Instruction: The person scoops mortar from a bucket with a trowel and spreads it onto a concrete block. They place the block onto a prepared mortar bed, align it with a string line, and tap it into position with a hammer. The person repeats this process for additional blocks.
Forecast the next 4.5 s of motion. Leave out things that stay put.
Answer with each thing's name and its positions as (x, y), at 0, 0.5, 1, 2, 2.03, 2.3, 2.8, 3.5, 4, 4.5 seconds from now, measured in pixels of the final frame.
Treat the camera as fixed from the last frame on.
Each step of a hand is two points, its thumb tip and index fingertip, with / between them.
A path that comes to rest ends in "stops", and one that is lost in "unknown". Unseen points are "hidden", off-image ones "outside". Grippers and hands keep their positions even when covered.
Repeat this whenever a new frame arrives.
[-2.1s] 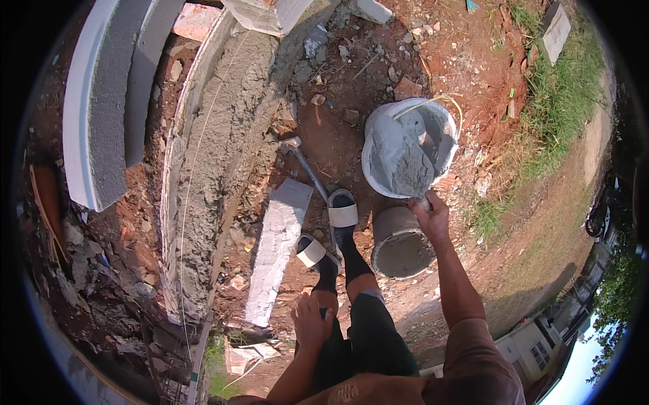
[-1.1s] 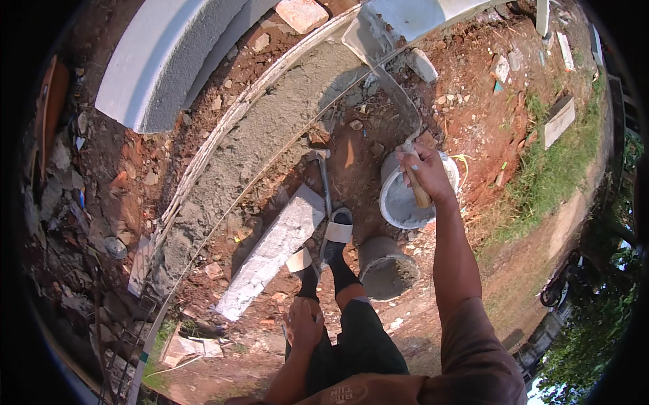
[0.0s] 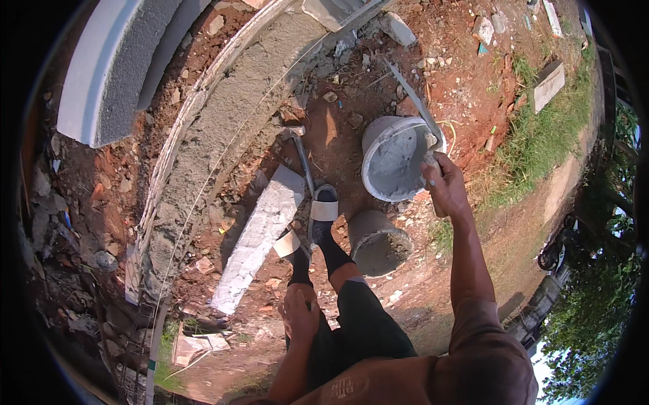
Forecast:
steel trowel with wooden handle: (421, 109) (394, 156) (387, 145) (433, 154) (432, 163) (422, 175) (397, 177) stops
white concrete block: (261, 236) (261, 236) (261, 236) (261, 236) (261, 236) (261, 236) (261, 236) (252, 238) (277, 328) (272, 382)
left hand: (315, 304)/(299, 291) (312, 303)/(295, 289) (313, 302)/(295, 289) (314, 302)/(297, 292) (313, 303)/(295, 293) (280, 319)/(270, 314) (254, 321)/(231, 314) (231, 310)/(222, 304) (218, 390)/(217, 374) (184, 385)/(191, 363)
right hand: (425, 167)/(425, 161) (398, 181)/(401, 177) (395, 187)/(397, 174) (435, 192)/(430, 193) (434, 199)/(429, 202) (426, 194)/(427, 196) (348, 162)/(343, 159) (301, 141)/(299, 139) (396, 219)/(386, 211) (557, 317)/(509, 244)

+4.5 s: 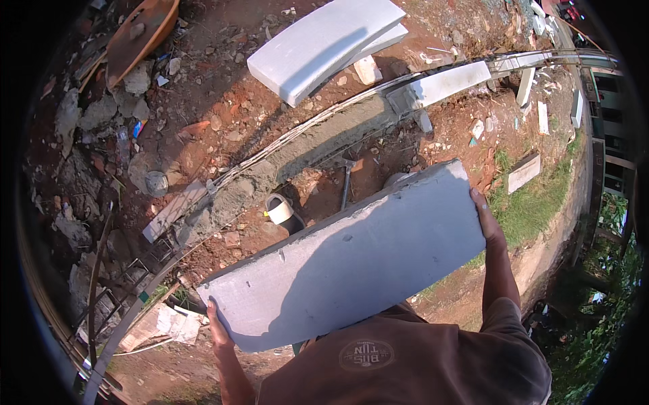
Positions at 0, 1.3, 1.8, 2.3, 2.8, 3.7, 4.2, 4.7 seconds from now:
white concrete block: (350, 258) (343, 146) (345, 137) (349, 138) (344, 142) (347, 137) (335, 156) (339, 135)
left hand: (210, 306)/(217, 295) (215, 203)/(227, 202) (224, 194)/(234, 195) (233, 197)/(242, 199) (241, 205)/(250, 206) (234, 192)/(243, 196) (233, 186)/(246, 190) (239, 176)/(222, 174)
right hand: (476, 189)/(460, 189) (413, 98)/(413, 113) (414, 92)/(417, 106) (414, 91)/(417, 105) (413, 90)/(416, 99) (408, 90)/(416, 103) (392, 129)/(403, 136) (372, 126)/(366, 138)

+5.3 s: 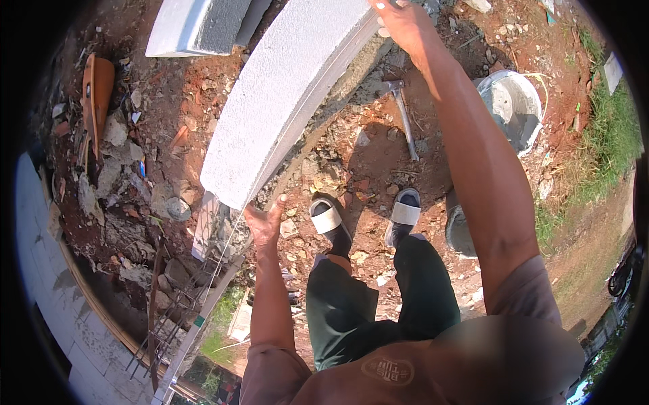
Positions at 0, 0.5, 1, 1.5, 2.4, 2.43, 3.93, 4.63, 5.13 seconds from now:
white concrete block: (284, 96) (274, 73) (300, 53) (289, 75) (279, 104) (278, 102) (278, 91) (289, 62) (295, 55)
hatchet-style hammer with metal handle: (404, 115) (399, 105) (440, 125) outside (250, 179) (252, 172) (281, 163) outside outside
left hand: (286, 199)/(252, 204) (249, 181)/(237, 174) (265, 165)/(227, 153) (271, 169)/(210, 154) (278, 163)/(212, 156) (279, 163)/(213, 156) (276, 159)/(213, 145) (262, 155)/(218, 146) (262, 156)/(220, 148)
right hand: (372, 4)/(389, 17) (405, 139)/(414, 138) (428, 152)/(431, 155) (453, 5)/outside (320, 180)/(309, 136) (319, 180)/(306, 141) (332, 170)/(316, 131) (412, 16)/outside outside

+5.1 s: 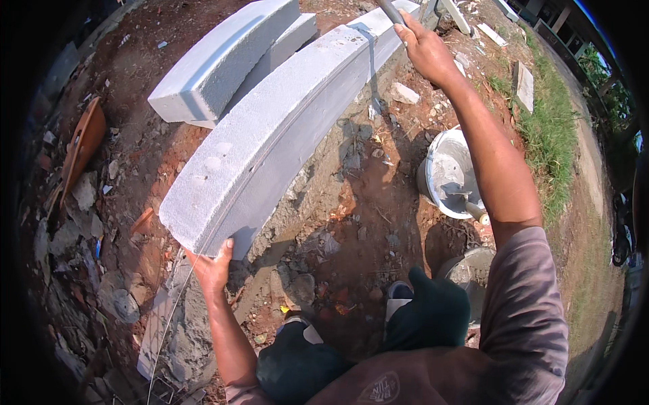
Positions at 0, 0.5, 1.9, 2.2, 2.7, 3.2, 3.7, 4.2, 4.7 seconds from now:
white concrete block: (274, 137) (274, 139) (270, 141) (258, 151) (258, 157) (259, 158) (257, 162) (265, 157) (264, 150)
hatchet-style hammer with metal handle: (389, 10) (376, 34) (373, 52) outside (321, 49) (253, 156) (262, 101) (258, 141) (264, 94)
left hand: (231, 241)/(187, 229) (234, 239)/(191, 226) (238, 237)/(191, 219) (237, 238)/(177, 220) (246, 235)/(180, 217) (243, 237)/(176, 217) (245, 236)/(178, 218) (242, 236)/(181, 218) (239, 239)/(189, 224)
right hand: (397, 27)/(400, 15) (393, 59)/(397, 48) (396, 72)/(400, 62) (389, 22)/(376, 14) (323, 117)/(311, 92) (309, 175)/(301, 150) (305, 143)/(298, 108) (317, 168)/(310, 140) (321, 134)/(317, 95)

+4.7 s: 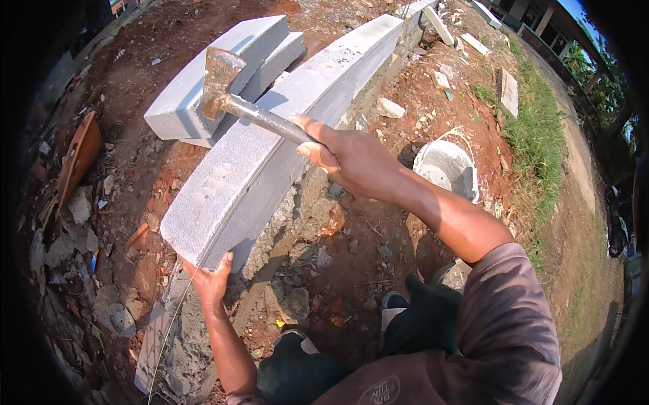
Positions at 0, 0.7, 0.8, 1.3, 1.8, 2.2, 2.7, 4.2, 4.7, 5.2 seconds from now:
hatchet-style hammer with metal handle: (253, 113) (324, 83) (322, 79) (322, 79) (327, 87) (319, 70) (291, 74) (282, 130) (322, 26) (330, 41)
left hand: (231, 254)/(183, 240) (231, 253)/(185, 253) (231, 251)/(187, 244) (231, 250)/(186, 240) (234, 250)/(176, 237) (238, 250)/(178, 240) (240, 251)/(179, 241) (236, 248)/(182, 236) (224, 253)/(189, 247) (223, 253)/(194, 247)
right hand: (306, 149)/(303, 113) (348, 101)/(351, 82) (348, 97)/(348, 79) (347, 99)/(349, 80) (353, 110)/(356, 91) (353, 95)/(352, 73) (316, 103)/(306, 73) (329, 159)/(320, 130) (347, 82)/(346, 54) (350, 91)/(351, 68)

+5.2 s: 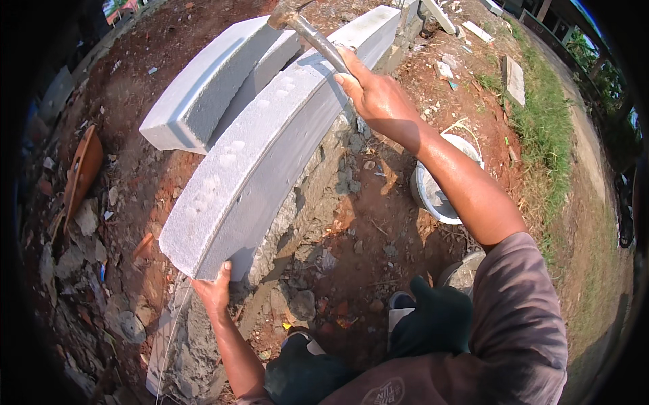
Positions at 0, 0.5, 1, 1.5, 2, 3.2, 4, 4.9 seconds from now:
white concrete block: (248, 170) (250, 171) (246, 174) (247, 178) (246, 182) (248, 172) (248, 176) (261, 163)
hatchet-style hammer with metal handle: (314, 38) (319, 86) (294, 82) (281, 120) (285, 116) (346, 134) (395, 181) (400, 250)
left hand: (225, 261)/(197, 255) (236, 257)/(188, 244) (240, 260)/(183, 246) (238, 263)/(195, 251) (237, 261)/(182, 247) (231, 266)/(181, 255) (225, 261)/(197, 256) (222, 266)/(179, 255)
right hand: (340, 90)/(341, 65) (352, 111)/(348, 86) (336, 109)/(331, 81) (328, 140)/(316, 115) (329, 139)/(324, 113) (379, 175)/(376, 146) (404, 208)/(403, 203) (397, 274)/(404, 269)

